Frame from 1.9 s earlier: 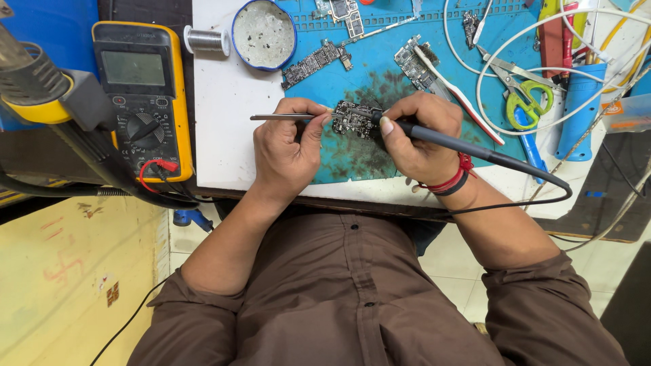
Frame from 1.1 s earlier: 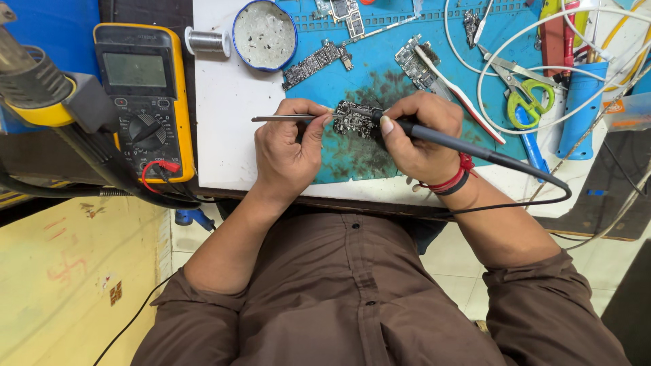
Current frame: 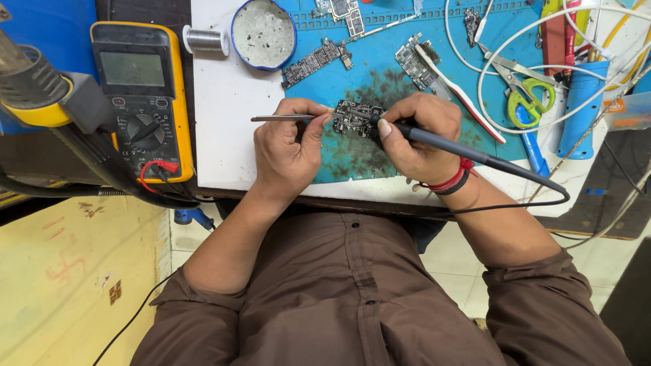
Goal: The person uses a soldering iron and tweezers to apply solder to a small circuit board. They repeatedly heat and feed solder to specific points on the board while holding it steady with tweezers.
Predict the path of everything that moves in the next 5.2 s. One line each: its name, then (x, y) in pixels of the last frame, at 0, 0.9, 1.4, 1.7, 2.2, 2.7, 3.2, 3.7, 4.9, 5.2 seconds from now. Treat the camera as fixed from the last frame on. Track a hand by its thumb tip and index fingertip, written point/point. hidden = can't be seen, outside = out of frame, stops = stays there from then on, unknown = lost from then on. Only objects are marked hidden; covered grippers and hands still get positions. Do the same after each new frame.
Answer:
soldering iron: (446, 144) (446, 144) (436, 137) (391, 147) (423, 130) (379, 130) (430, 115) (443, 146) stops
metal tweezers: (293, 118) (293, 117) (293, 117) (294, 112) (290, 110) (257, 113) (296, 110) (306, 118) stops
left hand: (329, 112)/(322, 111) (328, 112)/(323, 111) (328, 111)/(322, 109) (327, 108)/(321, 106) (323, 106)/(317, 102) (291, 104)/(277, 95) (332, 103)/(327, 103) (337, 109)/(330, 108) stops
right hand: (383, 121)/(391, 120) (385, 122)/(393, 122) (391, 112)/(391, 100) (367, 125)/(370, 102) (386, 99)/(395, 72) (362, 133)/(354, 84) (402, 99)/(405, 82) (397, 122)/(403, 121) stops

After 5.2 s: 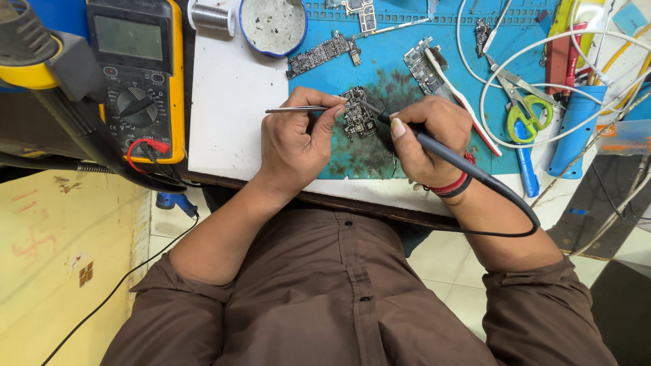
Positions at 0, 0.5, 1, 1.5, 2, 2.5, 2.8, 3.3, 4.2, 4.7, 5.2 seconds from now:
soldering iron: (439, 150) (441, 147) (441, 150) (423, 131) (438, 163) stops
metal tweezers: (306, 108) (305, 108) (306, 109) (290, 102) (293, 103) stops
left hand: (340, 105)/(334, 103) (339, 104)/(332, 102) (340, 103)/(333, 101) (326, 98)/(318, 96) (328, 98)/(321, 97) stops
right hand: (398, 120)/(403, 120) (397, 119)/(403, 120) (398, 119)/(404, 120) (392, 111)/(407, 94) (390, 129)/(395, 129) stops

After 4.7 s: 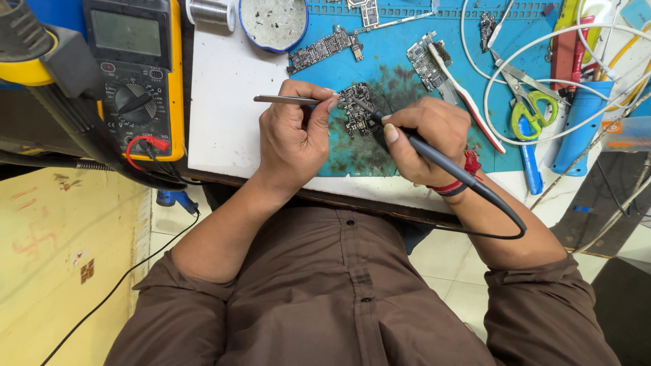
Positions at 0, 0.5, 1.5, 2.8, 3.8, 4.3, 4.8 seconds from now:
soldering iron: (435, 157) (436, 159) (414, 130) (436, 157) stops
right hand: (388, 127)/(393, 124) (391, 128)/(394, 125) (384, 108)/(403, 84) (386, 125)/(396, 122) stops

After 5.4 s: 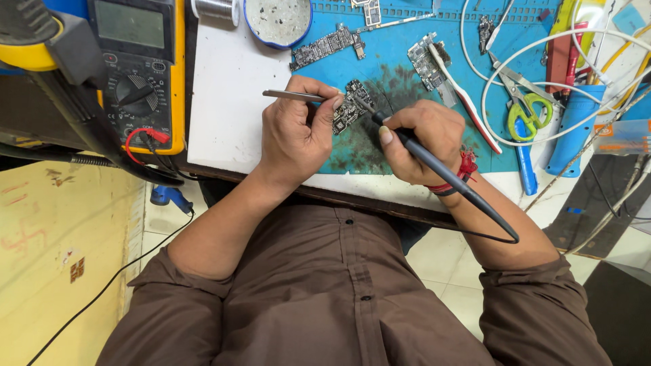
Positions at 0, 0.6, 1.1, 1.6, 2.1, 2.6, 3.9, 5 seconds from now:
soldering iron: (428, 160) (430, 160) (432, 160) (430, 162) (432, 158) (429, 160) (444, 163) (432, 163)

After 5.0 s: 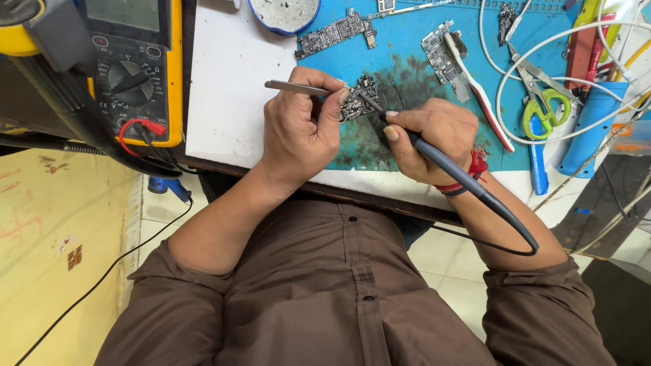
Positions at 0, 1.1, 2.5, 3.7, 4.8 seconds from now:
soldering iron: (440, 160) (445, 165) (426, 120) (446, 163) (447, 165)
right hand: (389, 124)/(398, 121) (392, 125)/(399, 126) (394, 115)/(427, 71) (396, 129)/(406, 130) (396, 129)/(404, 130)

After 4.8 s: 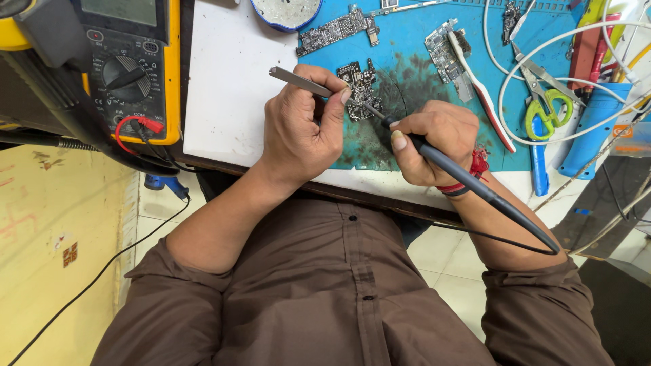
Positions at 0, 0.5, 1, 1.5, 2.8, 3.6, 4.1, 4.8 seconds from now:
soldering iron: (448, 165) (447, 164) (446, 163) (445, 164) (448, 165) (452, 161) (433, 139) (398, 140)
metal tweezers: (309, 84) (309, 84) (309, 84) (309, 83) (308, 84) (309, 82) (299, 73) (291, 89)
left hand: (346, 89)/(338, 89) (346, 88)/(339, 90) (345, 88)/(338, 88) (345, 88)/(338, 88) (346, 89)/(338, 89) (345, 86)/(337, 88) (340, 77)/(329, 72) (330, 90)/(322, 81)
right hand: (397, 128)/(405, 129) (396, 128)/(404, 129) (395, 127)/(404, 129) (395, 128)/(402, 128) (396, 126)/(405, 128) (398, 122)/(407, 123) (399, 104)/(401, 90) (369, 119)/(400, 73)

